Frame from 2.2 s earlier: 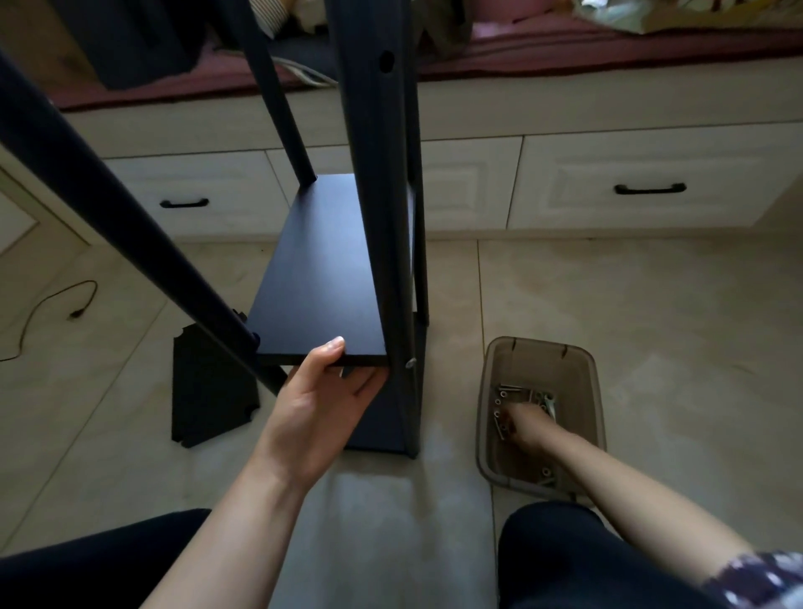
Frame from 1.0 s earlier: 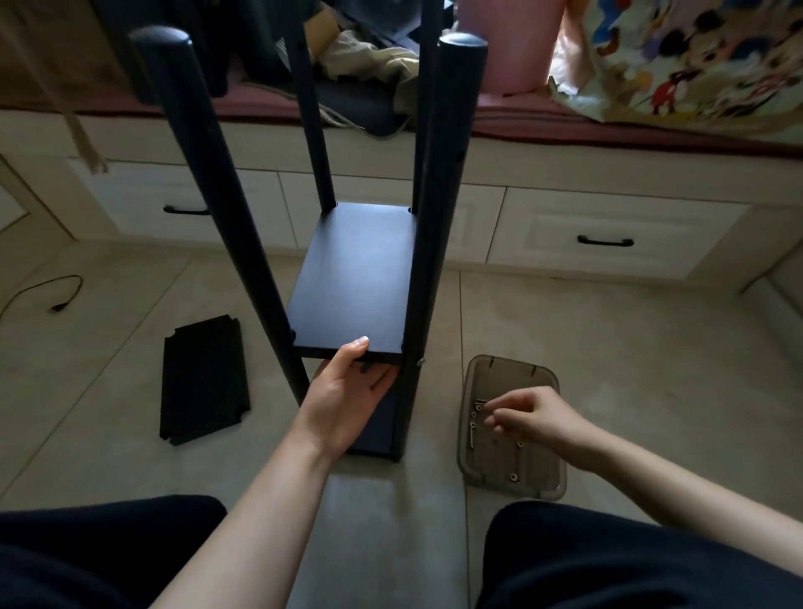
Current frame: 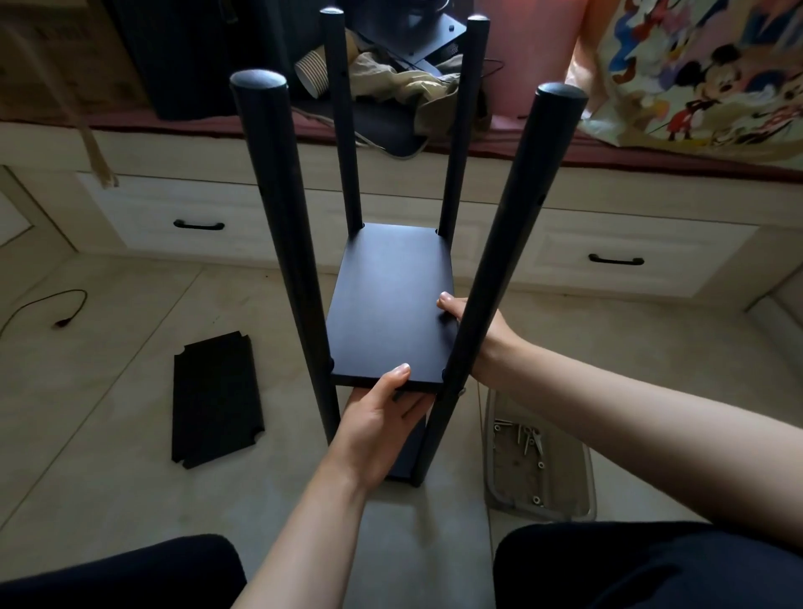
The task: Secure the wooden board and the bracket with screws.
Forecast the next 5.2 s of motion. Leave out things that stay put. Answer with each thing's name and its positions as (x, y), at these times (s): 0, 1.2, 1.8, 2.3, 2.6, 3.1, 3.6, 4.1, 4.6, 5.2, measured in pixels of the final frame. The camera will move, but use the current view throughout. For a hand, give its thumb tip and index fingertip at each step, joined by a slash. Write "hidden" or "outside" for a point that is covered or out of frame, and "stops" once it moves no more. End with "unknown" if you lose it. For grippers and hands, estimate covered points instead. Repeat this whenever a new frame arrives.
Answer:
black shelf rack with four poles: (391, 304) (393, 298) (308, 289) (219, 326) (202, 358) (195, 379) (199, 396) stops
small metal nut: (440, 303) (445, 301) (351, 284) (247, 314) (221, 349) (208, 374) (210, 394) (209, 403) (206, 405) (230, 404)
left hand: (413, 368)/(411, 345) (463, 386)/(466, 336) (369, 365)/(371, 287) (253, 397)/(233, 335) (218, 427)/(197, 372) (202, 453)/(187, 403) (207, 469)/(194, 428) (198, 479)/(177, 528) (200, 489)/(187, 397) (200, 485)/(207, 411)
right hand: (436, 302)/(430, 307) (439, 295)/(437, 310) (352, 272)/(345, 290) (248, 300)/(241, 322) (222, 339)/(214, 356) (209, 365)/(203, 379) (207, 390)/(200, 404) (205, 399)/(200, 412) (205, 398)/(198, 413) (229, 397)/(223, 414)

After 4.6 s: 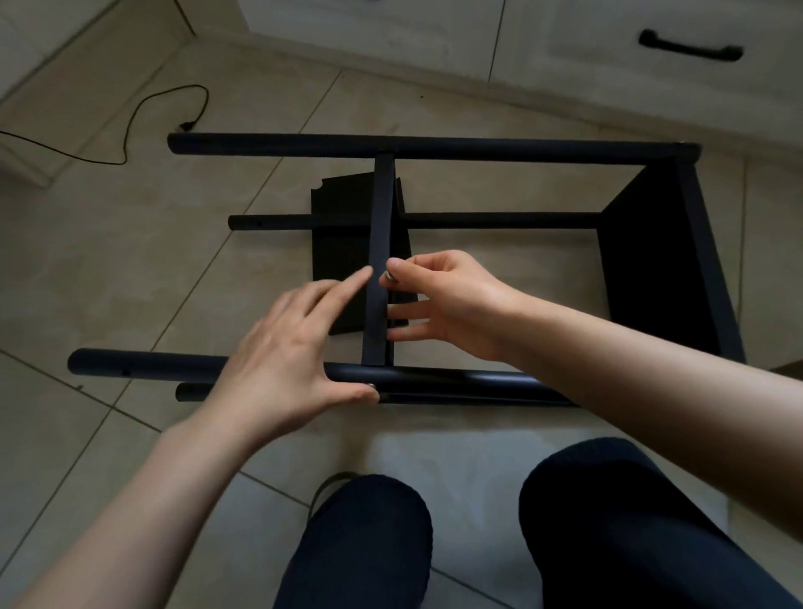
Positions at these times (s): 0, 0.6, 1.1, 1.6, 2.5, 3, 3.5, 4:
black shelf rack with four poles: (379, 264) (382, 259) (380, 255) (379, 252) stops
small metal nut: (388, 275) (415, 280) (413, 146) (394, 162) (394, 169) (423, 301) hidden hidden
left hand: (378, 394)/(365, 258) (386, 397)/(386, 284) (384, 390)/(398, 281) (381, 391)/(397, 280) (384, 388)/(402, 281) (384, 389)/(402, 282) (383, 390)/(401, 286) (382, 390)/(401, 288)
right hand: (388, 264)/(375, 285) (414, 269)/(404, 292) (409, 150)/(414, 139) (399, 159)/(397, 152) (397, 169)/(395, 160) (421, 310)/(422, 300) (387, 351)/(386, 354) (382, 355)/(374, 363)

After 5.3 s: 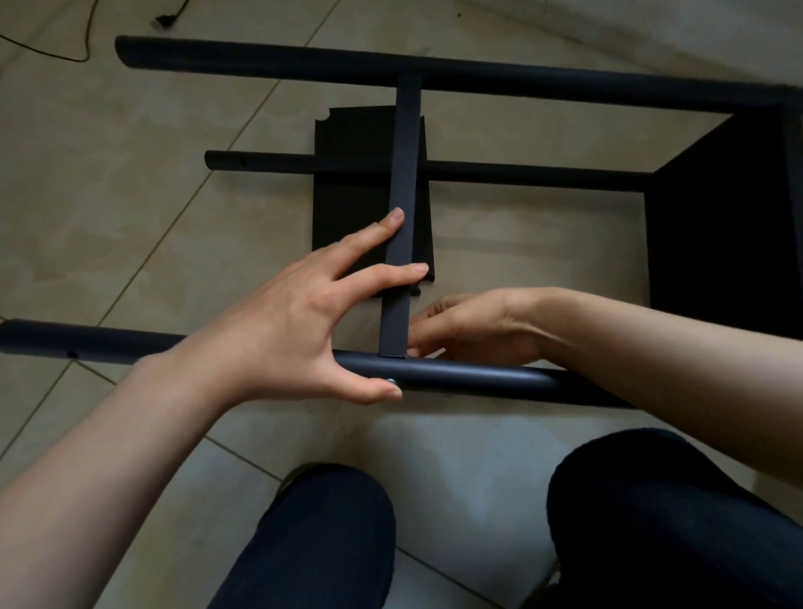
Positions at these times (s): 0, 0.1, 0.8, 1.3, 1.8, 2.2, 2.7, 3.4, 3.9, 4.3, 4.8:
right hand: (391, 353)/(387, 365) (398, 350)/(380, 346) (393, 352)/(378, 351) (392, 350)/(392, 356) (397, 351)/(390, 364) (396, 352)/(396, 365) (400, 347)/(401, 359) (401, 347)/(405, 353) (401, 353)/(408, 362) (402, 357)/(406, 365) (403, 344)/(402, 354)

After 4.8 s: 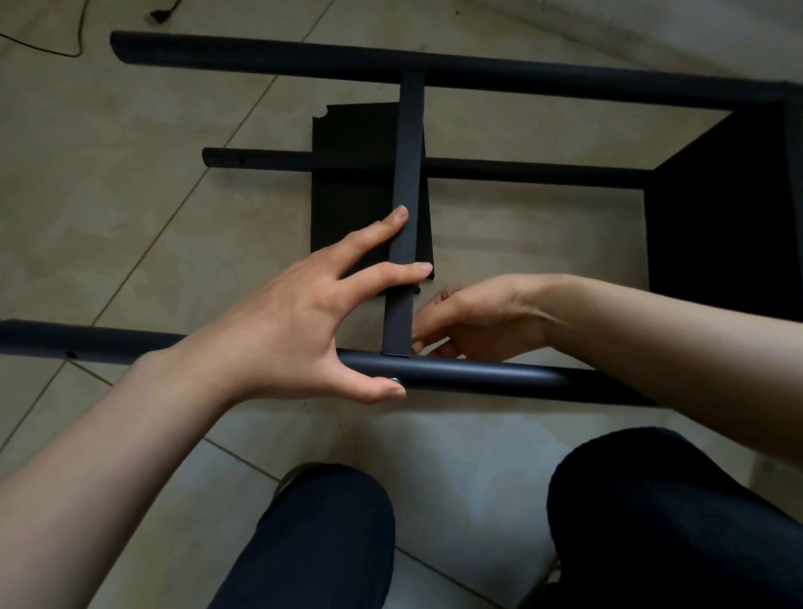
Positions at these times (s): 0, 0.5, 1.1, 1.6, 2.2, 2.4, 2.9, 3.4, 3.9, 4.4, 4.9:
black shelf rack with four poles: (405, 203) (406, 204) (405, 204) (405, 204) (407, 211) (408, 218) (408, 231) (412, 219) (444, 157) hidden hidden
left hand: (399, 399)/(434, 270) (399, 399)/(434, 271) (399, 399)/(435, 270) (399, 399)/(435, 270) (406, 389)/(434, 260) (409, 387)/(431, 261) (344, 404)/(341, 385) (322, 327)/(311, 319) (313, 224)/(279, 216) unknown
right hand: (403, 343)/(402, 353) (404, 355)/(393, 355) (410, 347)/(394, 352) (402, 349)/(408, 353) (409, 331)/(410, 350) (418, 335)/(412, 349) (460, 378)/(437, 350) (456, 369)/(446, 346) (499, 308)/(479, 283) outside unknown

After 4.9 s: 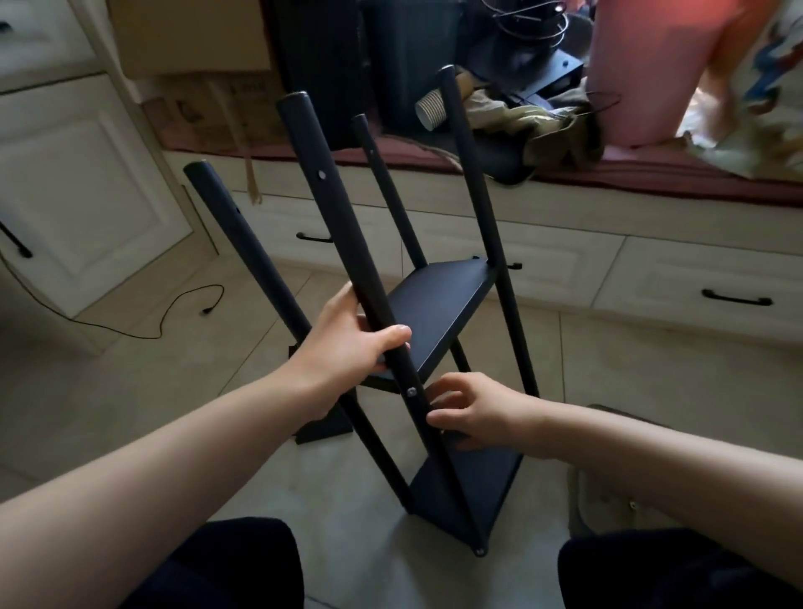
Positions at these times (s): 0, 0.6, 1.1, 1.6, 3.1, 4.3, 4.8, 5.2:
black shelf rack with four poles: (429, 314) (444, 333) (474, 324) (496, 318) (464, 325) stops
left hand: (409, 328)/(387, 309) (398, 372)/(380, 351) (414, 344)/(408, 317) (396, 317)/(396, 295) (512, 379)/(547, 330) (517, 381)/(543, 328) (536, 396)/(549, 330) (564, 400)/(551, 325)
right hand: (423, 413)/(419, 404) (543, 295)/(564, 286) (587, 295)/(585, 292) (613, 335)/(614, 321) (573, 355)/(579, 346) (562, 355)/(558, 333) (564, 352)/(558, 325) (562, 349)/(558, 332)

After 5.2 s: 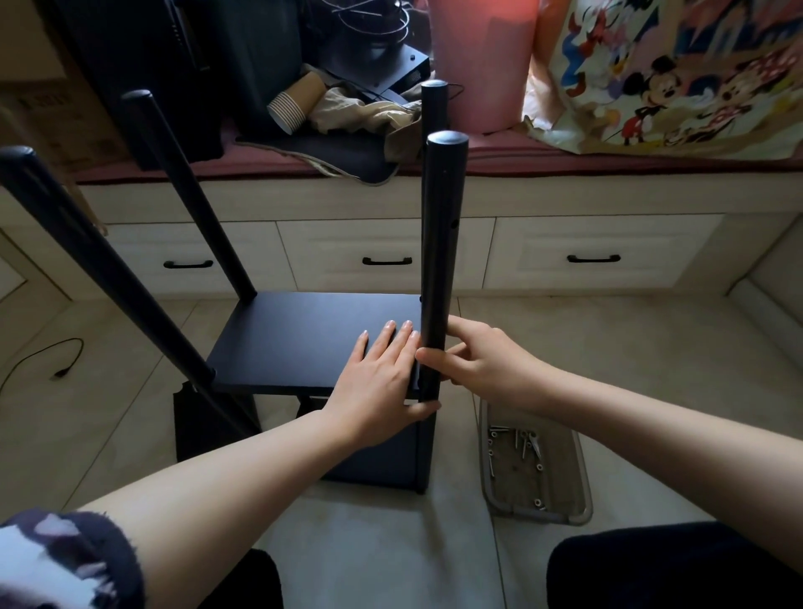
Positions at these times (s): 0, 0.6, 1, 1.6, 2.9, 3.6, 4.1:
long silver screw: hidden hidden hidden hidden (453, 419) (450, 408) (443, 402)
left hand: (440, 396)/(420, 322) (440, 399)/(421, 324) (440, 402)/(423, 328) (439, 403)/(423, 331) (408, 378)/(396, 394) (407, 376)/(404, 385) (408, 382)/(407, 387)
right hand: (415, 351)/(407, 335) (508, 445)/(518, 450) (500, 473)/(505, 475) (493, 478)/(497, 476) (461, 430)/(460, 445) (455, 414)/(455, 425) (439, 400)/(440, 417)

